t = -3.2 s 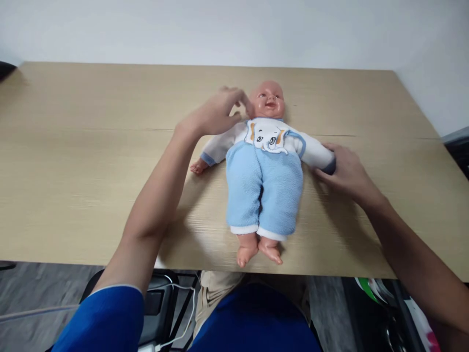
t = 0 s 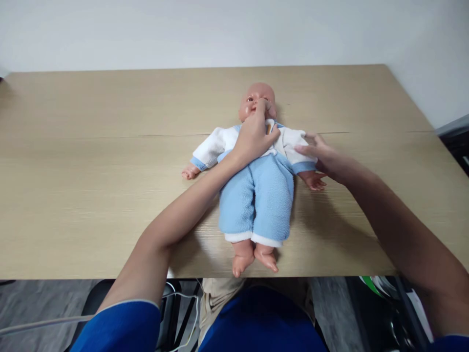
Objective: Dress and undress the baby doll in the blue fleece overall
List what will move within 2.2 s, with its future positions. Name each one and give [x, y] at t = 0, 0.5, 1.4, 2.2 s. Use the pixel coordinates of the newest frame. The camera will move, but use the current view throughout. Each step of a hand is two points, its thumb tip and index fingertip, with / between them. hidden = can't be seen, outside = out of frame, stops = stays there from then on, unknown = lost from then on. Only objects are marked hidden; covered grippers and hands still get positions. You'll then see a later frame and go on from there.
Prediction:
left hand: [281, 124]/[275, 116] [281, 128]/[277, 122] [232, 153]/[226, 157] [258, 147]/[251, 137]
right hand: [293, 145]/[295, 139] [324, 155]/[328, 150] [295, 150]/[297, 157] [300, 159]/[308, 136]

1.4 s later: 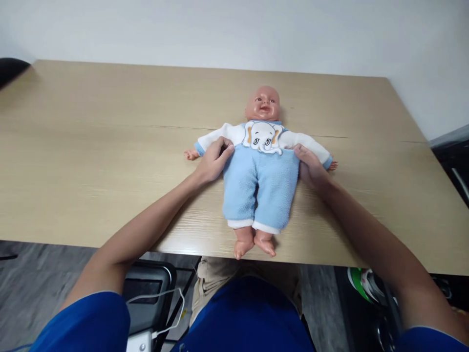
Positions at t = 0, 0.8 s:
left hand: [236, 146]/[230, 151] [260, 142]/[254, 133]
right hand: [293, 146]/[295, 156] [298, 158]/[307, 137]

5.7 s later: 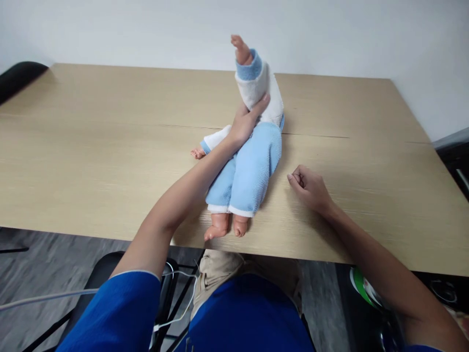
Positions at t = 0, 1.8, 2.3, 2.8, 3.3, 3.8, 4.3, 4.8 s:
baby doll in white clothes: [253, 147] [281, 176] [275, 322] [241, 315] [242, 311] [242, 314] [242, 318] [240, 309]
blue fleece overall: [249, 171] [282, 210] [281, 280] [280, 279] [285, 291] [288, 292] [281, 310] [278, 296]
left hand: [269, 92]/[268, 88] [244, 161]/[242, 146] unknown
right hand: [289, 177]/[301, 184] [325, 183]/[328, 157] [339, 341]/[317, 310] outside/[230, 325] [255, 345]/outside [274, 339]/outside [284, 295]/[269, 279] [233, 260]/[234, 259]

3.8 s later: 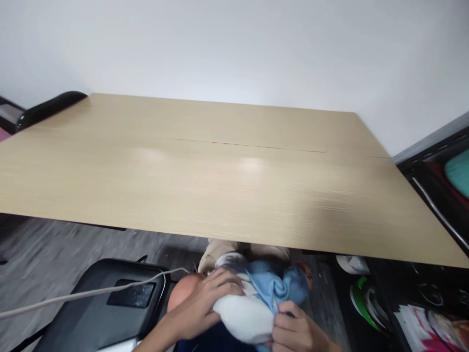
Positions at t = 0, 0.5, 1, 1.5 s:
baby doll in white clothes: [234, 304] [233, 304] [232, 309] [235, 314]
blue fleece overall: [278, 286] [271, 301] [270, 298] hidden
right hand: [264, 331]/[278, 351] [274, 286]/[260, 273] [227, 263]/[228, 261] unknown

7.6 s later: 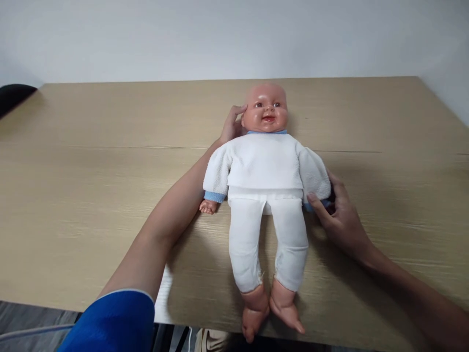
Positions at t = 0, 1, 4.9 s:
baby doll in white clothes: [265, 186] [267, 188] [265, 176]
right hand: [306, 194]/[318, 171] [300, 202]/[314, 173] [328, 310]/[327, 307]

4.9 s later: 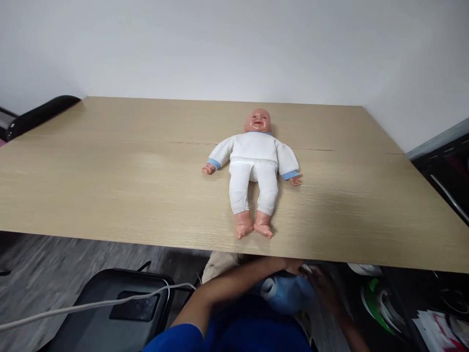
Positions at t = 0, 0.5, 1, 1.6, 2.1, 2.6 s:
blue fleece overall: [289, 291] [296, 306] [305, 303] [268, 176] [262, 158] [261, 158]
right hand: [304, 273]/[304, 273] [317, 295]/[315, 289] unknown

